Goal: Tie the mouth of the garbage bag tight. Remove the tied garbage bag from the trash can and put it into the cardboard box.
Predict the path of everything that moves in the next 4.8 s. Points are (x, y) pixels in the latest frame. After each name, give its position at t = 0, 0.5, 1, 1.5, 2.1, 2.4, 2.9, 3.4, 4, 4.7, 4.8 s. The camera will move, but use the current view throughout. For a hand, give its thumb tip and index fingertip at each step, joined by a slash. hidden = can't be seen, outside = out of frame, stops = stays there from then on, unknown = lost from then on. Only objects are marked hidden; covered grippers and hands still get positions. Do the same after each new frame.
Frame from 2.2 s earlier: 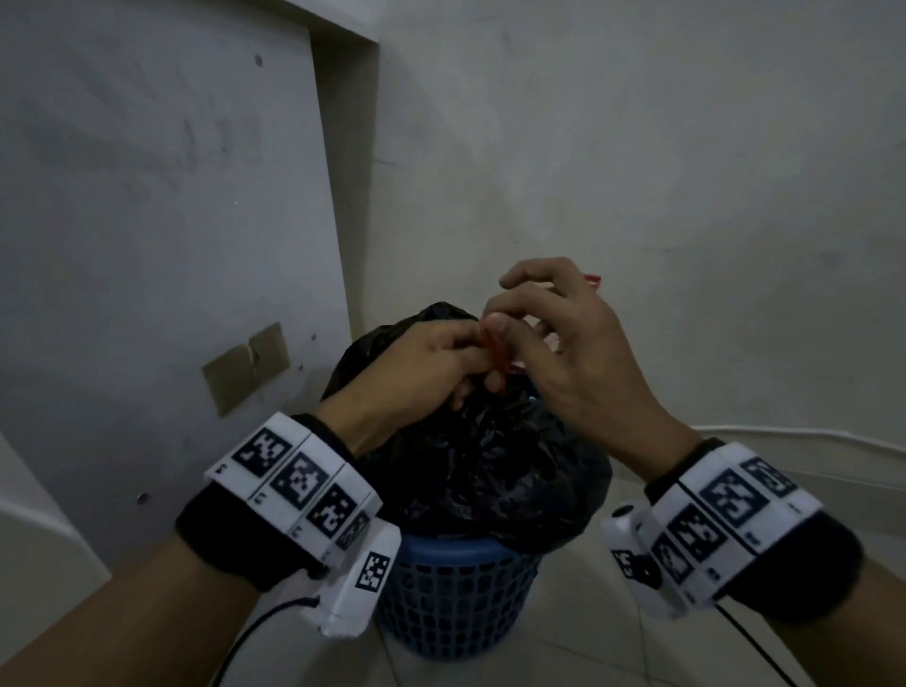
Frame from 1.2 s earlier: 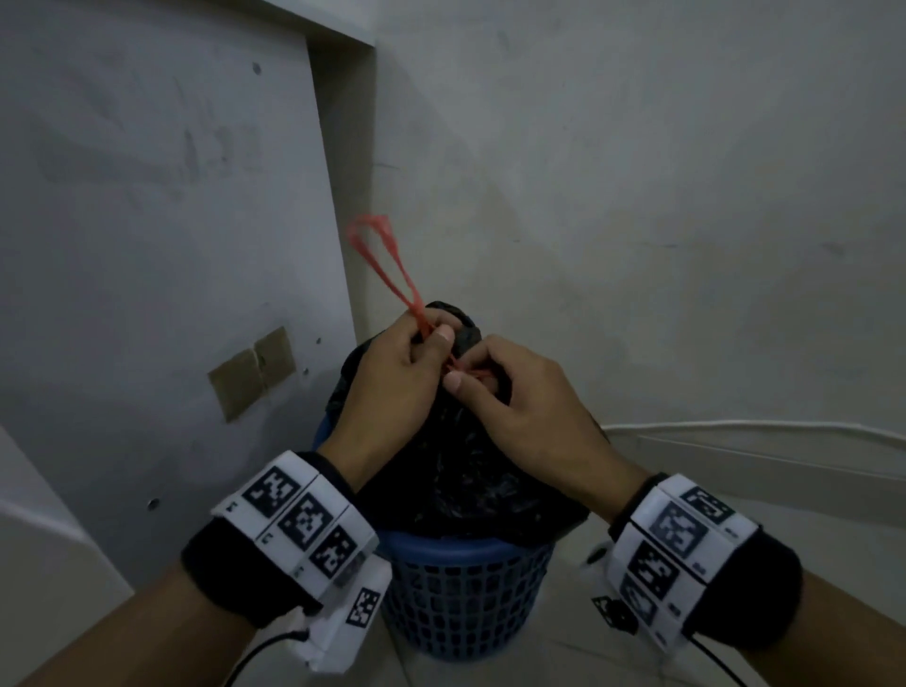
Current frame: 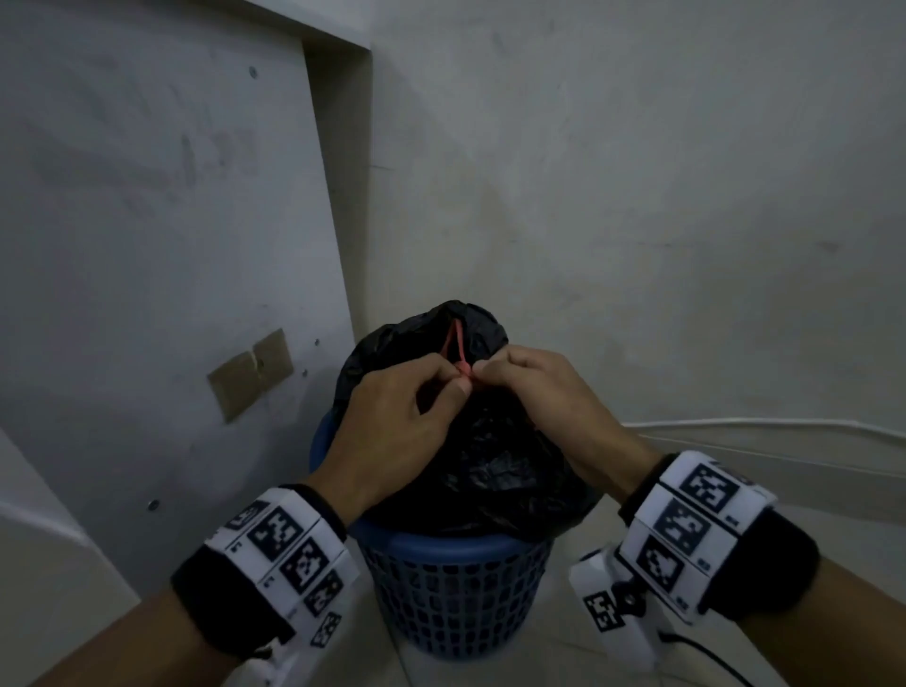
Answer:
filled black garbage bag with red tie: (464, 439) (458, 424) (457, 442) (461, 445) (438, 446) (452, 452) (434, 452) (432, 450) (422, 450) (422, 465) (429, 460)
left hand: (466, 378)/(467, 397) (382, 372)/(385, 389) (462, 387)/(453, 417) (439, 384)/(463, 368) (419, 359)/(453, 392) (460, 391)/(446, 390) (417, 382)/(444, 391) (414, 415)/(407, 412) (384, 442)/(393, 424) (338, 437)/(390, 462) (342, 431)/(396, 458)
right hand: (470, 365)/(472, 388) (523, 357)/(525, 350) (456, 379)/(446, 365) (462, 372)/(492, 429) (427, 450)/(433, 392) (460, 377)/(453, 401) (404, 464)/(409, 370) (416, 464)/(448, 458) (381, 493)/(446, 478) (436, 435)/(422, 384) (449, 433)/(425, 378)

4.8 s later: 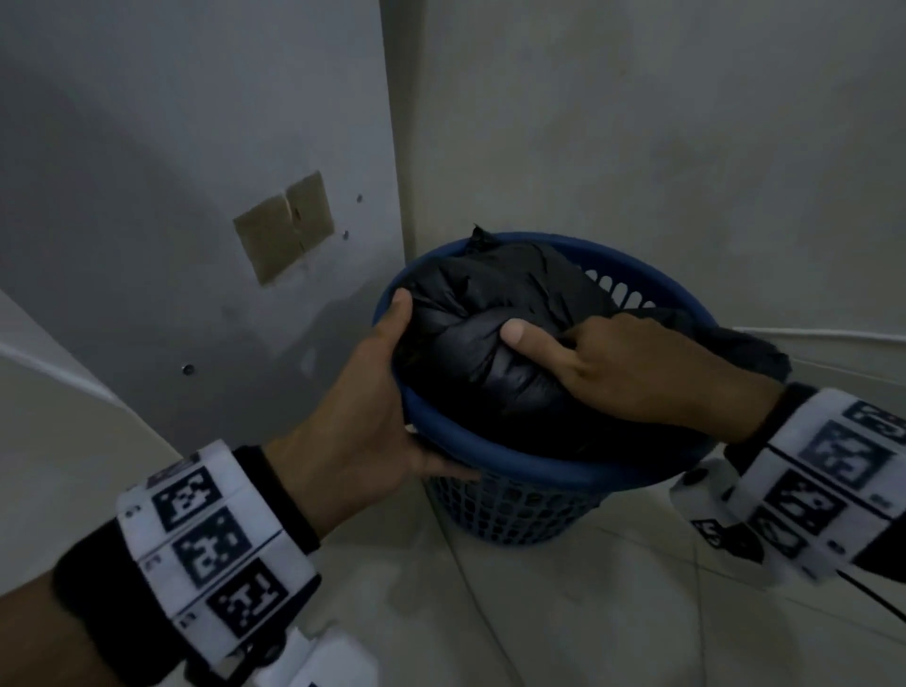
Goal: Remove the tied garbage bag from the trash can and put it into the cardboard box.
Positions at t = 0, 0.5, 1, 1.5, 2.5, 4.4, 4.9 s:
filled black garbage bag with red tie: (517, 347) (534, 304) (525, 253) (560, 147) outside hidden hidden
left hand: (412, 303)/(470, 342) (438, 297)/(519, 361) (381, 283)/(484, 326) (381, 243)/(434, 333) (346, 167)/(457, 204) unknown
right hand: (539, 318)/(526, 240) (514, 318)/(600, 376) (561, 188)/(623, 254) outside/(593, 129) outside unknown

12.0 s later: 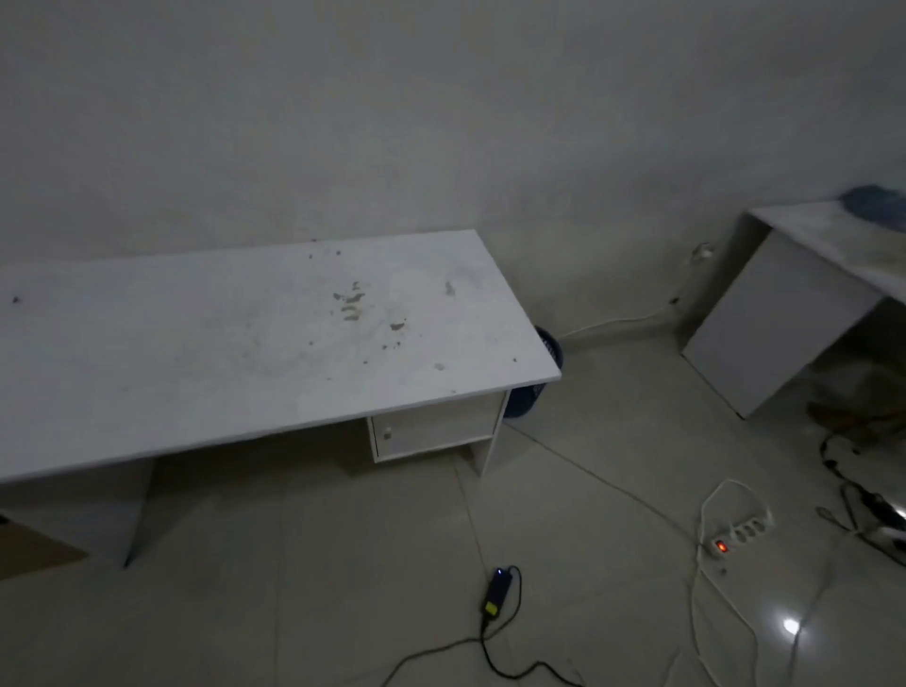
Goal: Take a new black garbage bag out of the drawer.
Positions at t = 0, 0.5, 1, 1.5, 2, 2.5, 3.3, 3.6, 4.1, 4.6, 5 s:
white desk drawer: hidden hidden (431, 409) (431, 409) (448, 404) (460, 451) stops
empty folded black garbage bag: hidden hidden hidden hidden hidden hidden (425, 426) (421, 427) (429, 439) (455, 456) (482, 517)

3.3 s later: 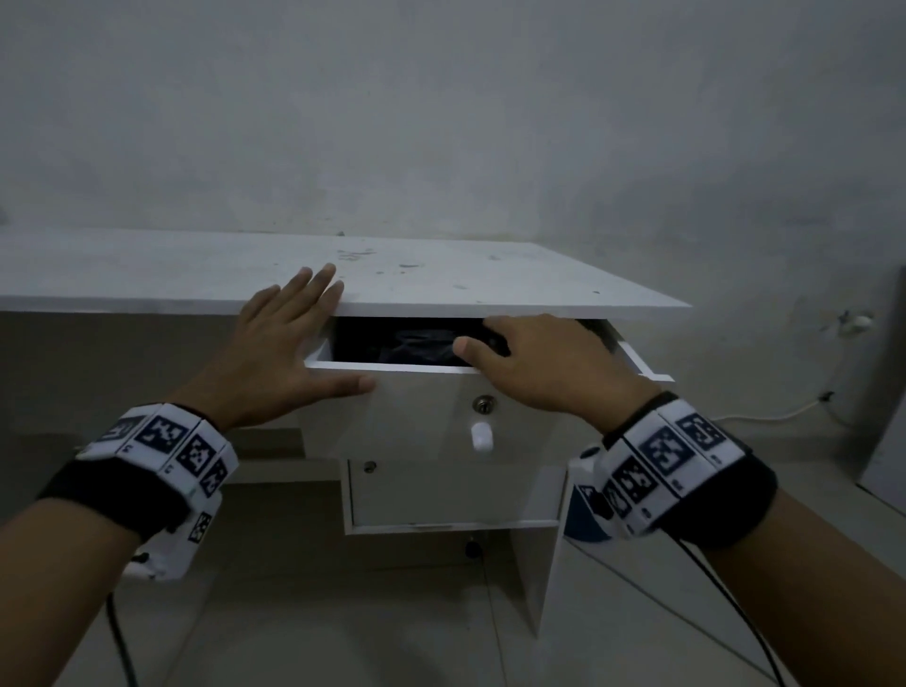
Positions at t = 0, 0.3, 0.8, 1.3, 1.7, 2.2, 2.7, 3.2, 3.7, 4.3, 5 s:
white desk drawer: (481, 416) (481, 416) (481, 416) (481, 416) (481, 416) (481, 416) (481, 416) (483, 418) (482, 353) (473, 345) hidden
empty folded black garbage bag: (418, 346) (408, 346) (416, 341) (457, 308) (528, 514) (517, 487) (521, 441) (537, 588) (474, 490) (440, 460) (350, 63)
left hand: (367, 382)/(341, 276) (368, 380)/(342, 274) (369, 382)/(342, 275) (368, 378)/(353, 296) (372, 381)/(338, 282) (368, 381)/(338, 285) (371, 385)/(339, 284) (374, 382)/(337, 283) (361, 357)/(339, 283) (355, 341)/(340, 284) (283, 67)/(277, 133)
right hand: (458, 340)/(486, 325) (425, 338)/(469, 347) (436, 348)/(485, 376) (548, 216)/(559, 295) (468, 385)/(497, 428) (500, 446)/(543, 435) (479, 399)/(533, 383) (475, 449)/(511, 467) (473, 363)/(488, 378) (462, 362)/(466, 362) (402, 70)/(430, 110)

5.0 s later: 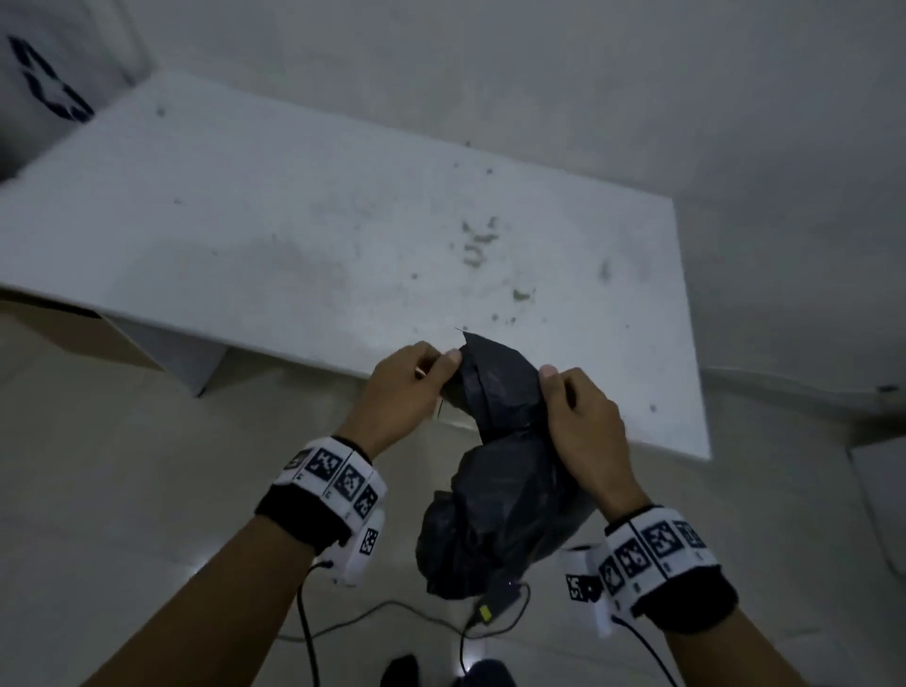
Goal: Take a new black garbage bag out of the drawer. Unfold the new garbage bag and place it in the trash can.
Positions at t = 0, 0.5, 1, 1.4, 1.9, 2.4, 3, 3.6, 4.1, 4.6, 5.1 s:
empty folded black garbage bag: (503, 467) (487, 187) (409, 113) (386, 138) (389, 171) (393, 185) (413, 188) (404, 188) (396, 177) (409, 180) (397, 180)
left hand: (461, 351)/(448, 381) (431, 96)/(434, 117) (333, 50)/(344, 64) (288, 49)/(295, 71) (355, 163)/(356, 198) (368, 210)/(378, 206) (360, 192)/(357, 210) (363, 193)/(359, 185) (412, 245)/(413, 239) (354, 173)/(369, 185) (309, 147)/(271, 135)
right hand: (546, 367)/(553, 409) (500, 89)/(505, 77) (435, 167)/(486, 116) (449, 124)/(463, 143) (406, 197)/(418, 200) (366, 233)/(384, 243) (491, 244)/(502, 241) (461, 227)/(483, 235) (417, 189)/(427, 205) (459, 184)/(454, 219) (452, 207)/(499, 197)

